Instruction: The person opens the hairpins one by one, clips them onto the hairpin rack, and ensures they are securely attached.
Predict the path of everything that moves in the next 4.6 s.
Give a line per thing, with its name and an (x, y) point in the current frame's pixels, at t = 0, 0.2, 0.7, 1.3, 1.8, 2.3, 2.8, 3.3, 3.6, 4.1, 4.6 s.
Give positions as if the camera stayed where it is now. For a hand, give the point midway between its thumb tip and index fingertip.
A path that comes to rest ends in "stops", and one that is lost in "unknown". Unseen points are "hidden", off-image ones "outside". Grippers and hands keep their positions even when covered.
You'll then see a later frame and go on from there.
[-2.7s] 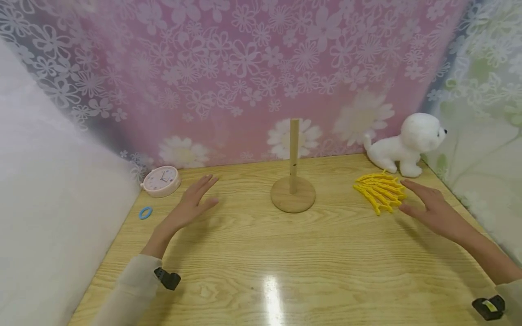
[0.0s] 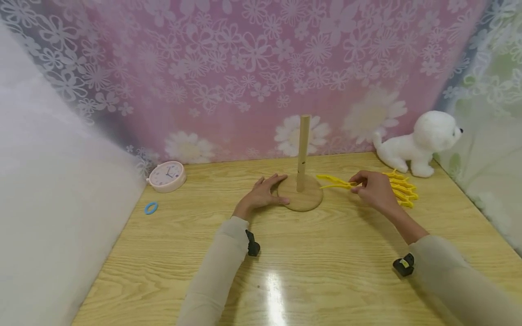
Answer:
yellow hair clip: (337, 183) (330, 181) (312, 182) (305, 187) stops
yellow hair clip: (387, 195) (387, 195) (387, 195) (387, 195) (387, 195) (387, 195) (387, 195) (387, 195) (387, 195) (387, 195) (373, 196)
right hand: (355, 186) (348, 183) (330, 181) (322, 186) (319, 186) (320, 185) (330, 181) (367, 183) (389, 189) (404, 201) (388, 204)

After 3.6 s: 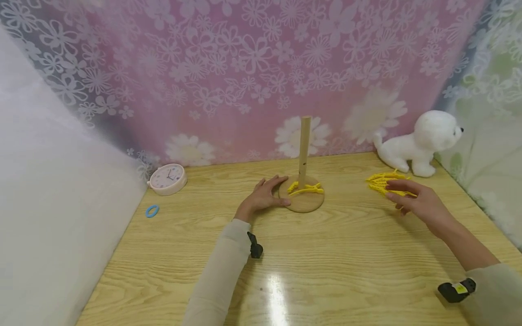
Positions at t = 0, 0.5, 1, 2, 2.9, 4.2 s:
yellow hair clip: (389, 195) (389, 195) (375, 197) (355, 192) (319, 180) (305, 183)
right hand: (390, 189) (406, 201) (390, 205) (377, 191) (336, 177) (321, 179)

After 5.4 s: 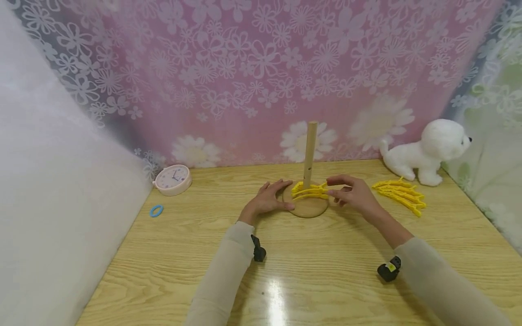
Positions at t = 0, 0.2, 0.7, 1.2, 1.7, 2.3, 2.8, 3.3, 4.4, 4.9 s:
yellow hair clip: (402, 200) (402, 200) (402, 200) (402, 200) (400, 200) (389, 205) (378, 204) (375, 202) (335, 174) (325, 177)
right hand: (332, 186) (339, 186) (372, 191) (410, 196) (417, 205) (409, 209) (397, 211) (394, 202) (354, 176) (343, 177)

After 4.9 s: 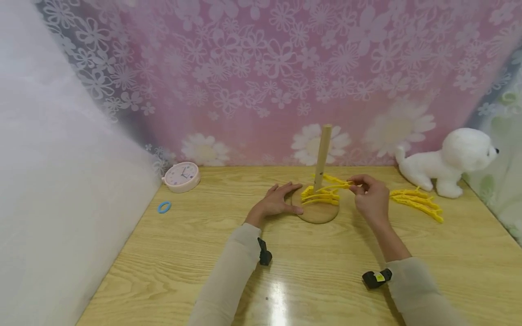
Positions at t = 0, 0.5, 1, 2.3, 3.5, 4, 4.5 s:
yellow hair clip: (336, 183) (323, 186) (320, 188) stops
yellow hair clip: (421, 206) (421, 206) (421, 206) (421, 206) (421, 206) (420, 208) (413, 213)
right hand: (356, 184) (343, 186) (340, 188) (354, 180) (438, 206) (441, 211) (435, 217)

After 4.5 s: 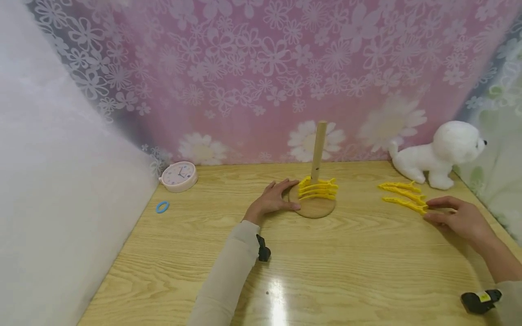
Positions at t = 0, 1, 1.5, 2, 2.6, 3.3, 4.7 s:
yellow hair clip: (406, 204) (385, 207) (380, 196) (363, 179) (338, 177) (321, 176) (319, 181)
right hand: (428, 208) (401, 217) (397, 198) (380, 180) (357, 177) (340, 175) (341, 175)

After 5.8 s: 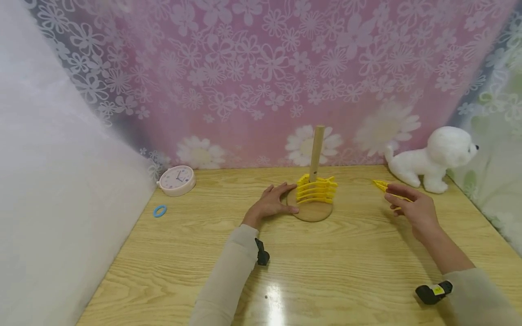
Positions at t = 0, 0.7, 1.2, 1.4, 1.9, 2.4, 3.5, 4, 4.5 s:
yellow hair clip: hidden (390, 194) (377, 199) (377, 199) (373, 200) (365, 185) (336, 174) (321, 175) (318, 177)
right hand: (390, 190) (401, 203) (396, 205) (396, 204) (392, 203) (386, 190) (353, 175) (342, 175) (337, 176)

